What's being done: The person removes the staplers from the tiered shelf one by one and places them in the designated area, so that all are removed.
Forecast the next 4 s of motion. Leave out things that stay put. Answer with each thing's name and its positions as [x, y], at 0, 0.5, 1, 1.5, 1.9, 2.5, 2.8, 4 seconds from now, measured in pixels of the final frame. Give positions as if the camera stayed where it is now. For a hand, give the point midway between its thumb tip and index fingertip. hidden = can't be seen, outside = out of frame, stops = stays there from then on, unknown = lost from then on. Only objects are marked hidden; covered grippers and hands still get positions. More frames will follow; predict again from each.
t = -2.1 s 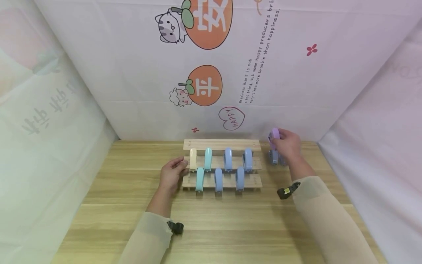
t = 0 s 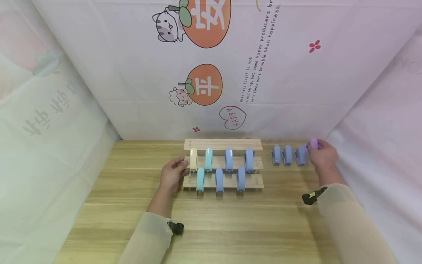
purple stapler: [313, 145] [313, 149] [313, 153] stops

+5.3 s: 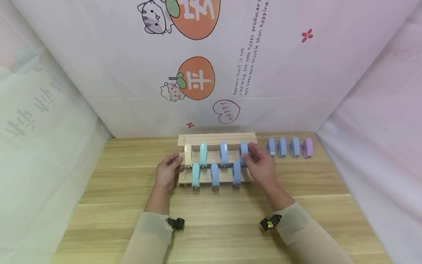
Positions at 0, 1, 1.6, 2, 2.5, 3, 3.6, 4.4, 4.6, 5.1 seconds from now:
blue stapler: [244, 153] [244, 153] [248, 153] [259, 154] [271, 156] [273, 160] [273, 162] stops
right hand: [250, 149] [249, 150] [253, 151] [265, 152] [276, 156] [279, 160] [279, 162] [284, 158] [282, 157] [265, 152]

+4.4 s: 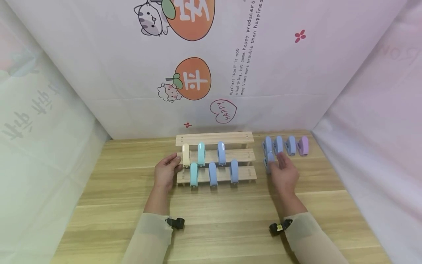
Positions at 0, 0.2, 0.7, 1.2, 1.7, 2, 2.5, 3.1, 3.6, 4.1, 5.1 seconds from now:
blue stapler: [222, 153] [222, 153] [222, 153] [222, 153] [222, 153] [222, 151] [221, 151] [221, 151] [228, 149] [237, 149] [261, 148]
right hand: [280, 156] [279, 155] [262, 151] [242, 148] [231, 147] [226, 148] [225, 148] [226, 148] [234, 145] [242, 145] [267, 145]

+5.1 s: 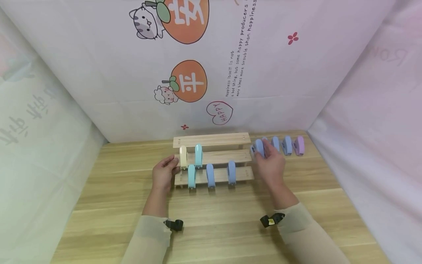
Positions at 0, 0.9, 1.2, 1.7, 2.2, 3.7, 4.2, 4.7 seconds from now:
blue stapler: [258, 149] [277, 152] [280, 155] [279, 159] [278, 160] [278, 160] hidden hidden
right hand: [264, 146] [283, 150] [286, 153] [286, 157] [284, 158] [286, 154] [283, 150] [267, 145]

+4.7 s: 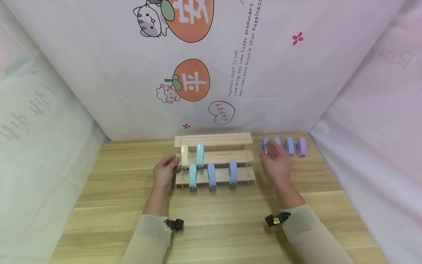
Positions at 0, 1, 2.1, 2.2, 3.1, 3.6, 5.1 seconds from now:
mint green stapler: [200, 155] [200, 155] [200, 155] [200, 153] [199, 153] [200, 151] [226, 149]
right hand: [269, 146] [228, 144] [205, 147] [204, 148] [201, 150] [204, 148] [233, 146]

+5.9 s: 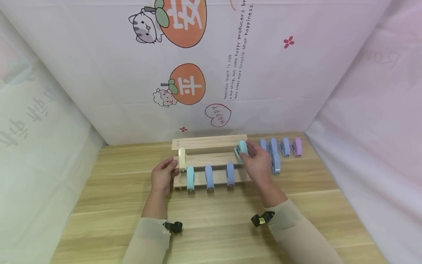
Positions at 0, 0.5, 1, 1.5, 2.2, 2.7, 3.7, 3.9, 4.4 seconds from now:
mint green stapler: [242, 150] [250, 151] [265, 150] [275, 150] [287, 155] [287, 159] [286, 160] [286, 160] hidden
right hand: [248, 147] [257, 148] [272, 147] [281, 148] [295, 152] [294, 157] [294, 157] [295, 155] [291, 148]

